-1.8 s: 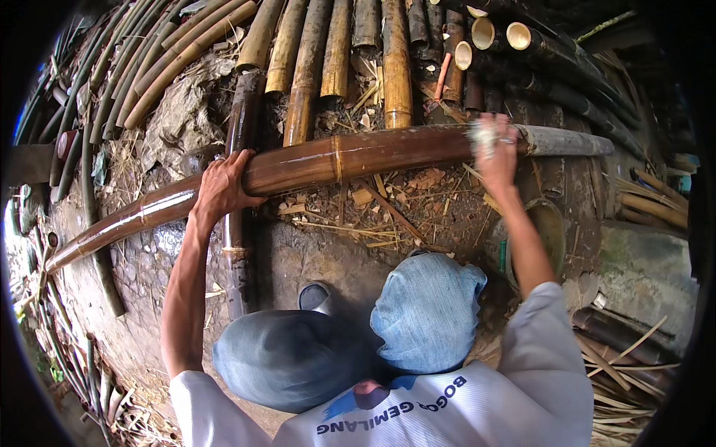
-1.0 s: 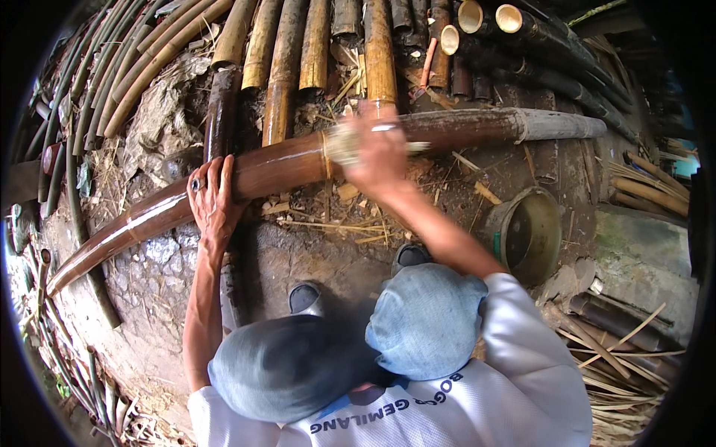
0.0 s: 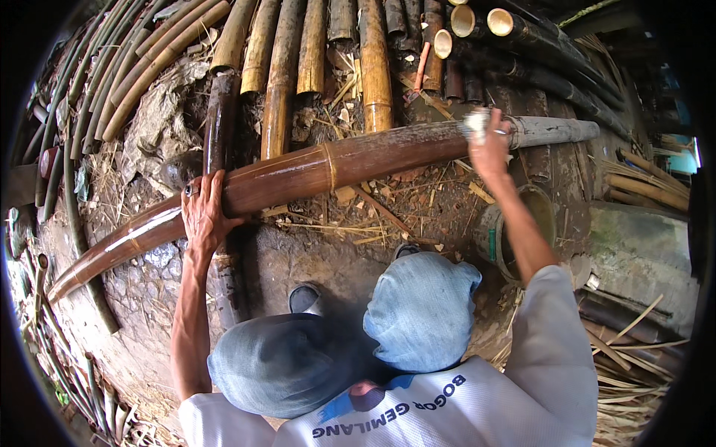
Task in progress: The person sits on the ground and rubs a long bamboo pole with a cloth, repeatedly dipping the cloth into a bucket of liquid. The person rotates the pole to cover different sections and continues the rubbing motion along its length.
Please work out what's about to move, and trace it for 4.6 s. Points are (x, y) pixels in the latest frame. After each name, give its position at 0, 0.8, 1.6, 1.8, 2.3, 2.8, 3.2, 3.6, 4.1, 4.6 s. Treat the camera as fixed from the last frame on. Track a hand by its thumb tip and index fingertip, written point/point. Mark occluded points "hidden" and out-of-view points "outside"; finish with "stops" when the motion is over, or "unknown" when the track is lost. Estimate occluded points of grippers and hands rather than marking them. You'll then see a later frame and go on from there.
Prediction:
long glossy brown bamboo pole: (324, 167) (298, 158) (327, 158) (302, 169) (291, 176) (283, 183) (321, 173) (325, 159) (327, 158) (337, 163)
whitish scrubbing cloth: (478, 124) (323, 145) (489, 117) (327, 143) (322, 151) (308, 164) (402, 137) (488, 118) stops
left hand: (236, 219)/(220, 171) (225, 205)/(211, 158) (231, 209)/(219, 163) (235, 210)/(223, 163) (231, 211)/(225, 171) (226, 208)/(226, 178) (226, 209)/(222, 181) (233, 208)/(220, 165) (222, 214)/(210, 169) (219, 220)/(207, 178)
right hand: (471, 126)/(474, 113) (334, 158)/(320, 119) (463, 118)/(467, 103) (337, 156)/(332, 121) (339, 164)/(324, 128) (324, 174)/(310, 139) (400, 146)/(408, 121) (468, 123)/(482, 100) (478, 128)/(494, 104) (479, 126)/(493, 106)

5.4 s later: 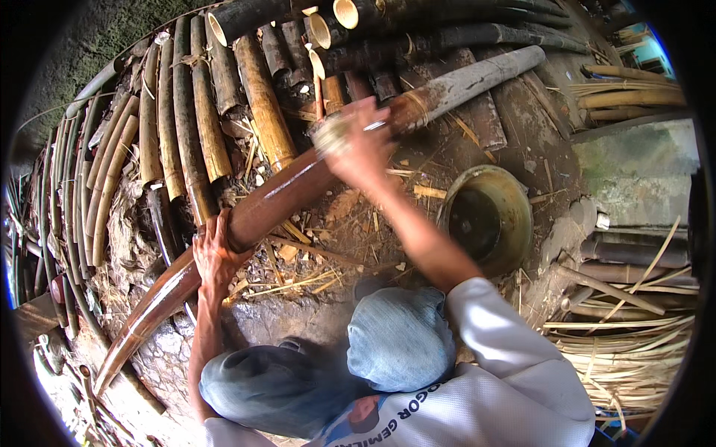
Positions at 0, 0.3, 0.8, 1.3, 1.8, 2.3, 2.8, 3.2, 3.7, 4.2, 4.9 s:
long glossy brown bamboo pole: (264, 209) (258, 247) (254, 250) (248, 239) (244, 241) (242, 242) (200, 271) (239, 215) (239, 217) (270, 187) (258, 231)
whitish scrubbing cloth: (332, 135) (358, 155) (329, 176) (299, 182) (280, 197) (273, 194) (215, 254) (458, 117) (472, 219) (225, 242) (322, 165)
left hand: (250, 251)/(225, 209) (238, 299)/(214, 258) (238, 298)/(205, 256) (224, 286)/(199, 249) (223, 288)/(201, 252) (228, 286)/(206, 243) (220, 274)/(209, 232) (211, 228)/(203, 218) (208, 213)/(209, 218) (200, 149)/(247, 159) (246, 276)/(220, 234)
right hand: (325, 151)/(365, 108) (352, 158)/(365, 121) (334, 183)/(339, 136) (314, 181)/(313, 144) (294, 202)/(283, 163) (288, 202)/(277, 172) (230, 242)/(212, 221) (445, 112)/(444, 102) (465, 213)/(465, 218) (237, 228)/(221, 218) (319, 167)/(326, 131)

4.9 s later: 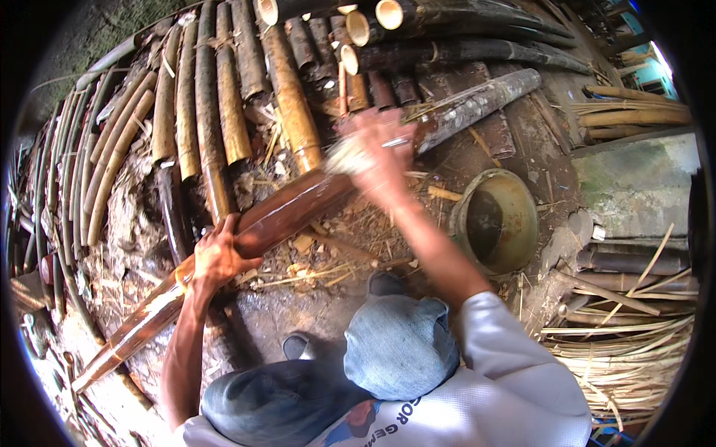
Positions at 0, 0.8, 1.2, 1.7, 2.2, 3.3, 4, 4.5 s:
long glossy brown bamboo pole: (274, 218) (246, 221) (228, 228) (174, 257) (180, 238) (183, 291) (174, 331) (144, 297)
whitish scrubbing cloth: (349, 155) (324, 156) (383, 116) (285, 164) (394, 87) (397, 113) (425, 130) (284, 168)
left hand: (257, 264)/(233, 217) (214, 249)/(225, 226) (235, 269)/(197, 226) (230, 239)/(203, 204) (240, 218)/(219, 192) (146, 373)/(159, 357) (147, 367)/(144, 345) (157, 311)/(123, 302)
right hand: (345, 157)/(356, 122) (312, 162)/(322, 135) (374, 117)/(379, 90) (291, 167)/(277, 137) (392, 94)/(399, 78) (403, 123)/(399, 101) (425, 137)/(425, 120) (290, 176)/(275, 155)

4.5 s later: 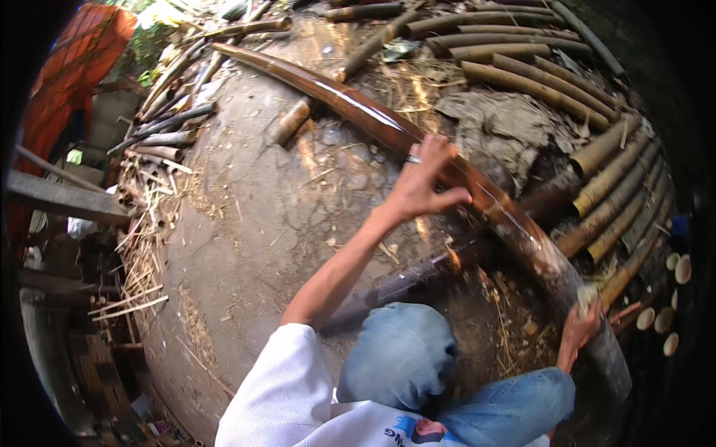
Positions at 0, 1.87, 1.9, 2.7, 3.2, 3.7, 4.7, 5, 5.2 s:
long glossy brown bamboo pole: (453, 170) (491, 218) (494, 215) (493, 225) (490, 226) (492, 229) (476, 227) (483, 221) (472, 216)
whitish scrubbing cloth: (586, 298) (577, 434) (593, 426) (613, 301) (618, 309) (615, 309) (558, 262) (527, 229) (502, 232)
left hand: (464, 203)/(452, 147) (432, 205)/(459, 158) (430, 202)/(454, 160) (439, 214)/(462, 174) (433, 211)/(458, 172) (435, 196)/(455, 176) (412, 205)/(442, 175) (424, 194)/(448, 169) (415, 201)/(439, 172)
right hand: (581, 305)/(594, 289) (583, 422)/(584, 412) (601, 418)/(604, 406) (600, 294)/(603, 297) (605, 299)/(606, 304) (609, 306)/(610, 307) (553, 262)/(556, 247) (519, 239)/(528, 225) (499, 244)/(507, 213)

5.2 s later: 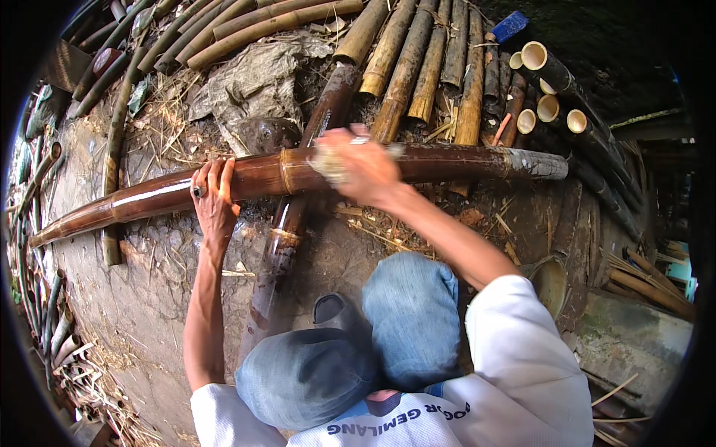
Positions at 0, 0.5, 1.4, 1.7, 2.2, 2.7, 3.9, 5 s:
long glossy brown bamboo pole: (291, 171) (279, 178) (307, 172) (290, 179) (286, 175) (268, 176) (292, 183) (295, 171)
whitish scrubbing cloth: (329, 163) (296, 160) (487, 150) (322, 170) (307, 161) (284, 153) (414, 148) (405, 146)
left hand: (233, 200)/(229, 160) (248, 205)/(244, 156) (248, 203)/(244, 152) (245, 211)/(241, 162) (246, 197)/(240, 158) (249, 202)/(241, 155) (236, 201)/(237, 164) (258, 197)/(249, 151)
right hand: (333, 175)/(322, 142) (308, 176)/(296, 142) (473, 151)/(476, 140) (330, 183)/(319, 150) (318, 169)/(308, 141) (295, 172)/(284, 134) (400, 151)/(411, 154) (403, 149)/(405, 125)

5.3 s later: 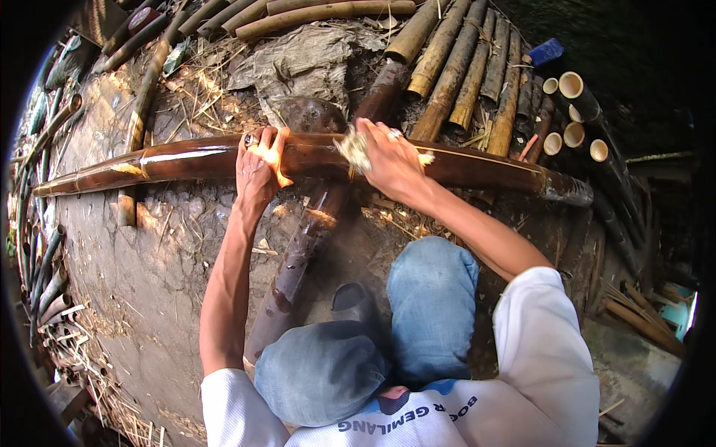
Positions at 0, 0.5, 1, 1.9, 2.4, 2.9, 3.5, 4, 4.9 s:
long glossy brown bamboo pole: (319, 155) (310, 157) (329, 167) (321, 150) (339, 148) (325, 153) (354, 155) (389, 155) (433, 191)
whitish scrubbing cloth: (354, 149) (343, 141) (487, 158) (357, 147) (390, 148) (504, 156) (535, 159) (566, 178) (528, 205)
left hand: (286, 180)/(287, 129) (285, 178)/(283, 129) (268, 177)/(275, 143) (274, 167)/(284, 127) (269, 169)/(271, 125) (262, 181)/(258, 132) (248, 180)/(251, 130) (235, 173)/(239, 121) (394, 213)/(401, 161)
right hand: (364, 160)/(365, 120) (346, 150)/(356, 133) (482, 155)/(486, 153) (367, 157)/(369, 130) (384, 155)/(398, 132) (492, 160)/(498, 152) (529, 154)/(537, 156) (562, 178)/(572, 165) (498, 192)/(503, 170)

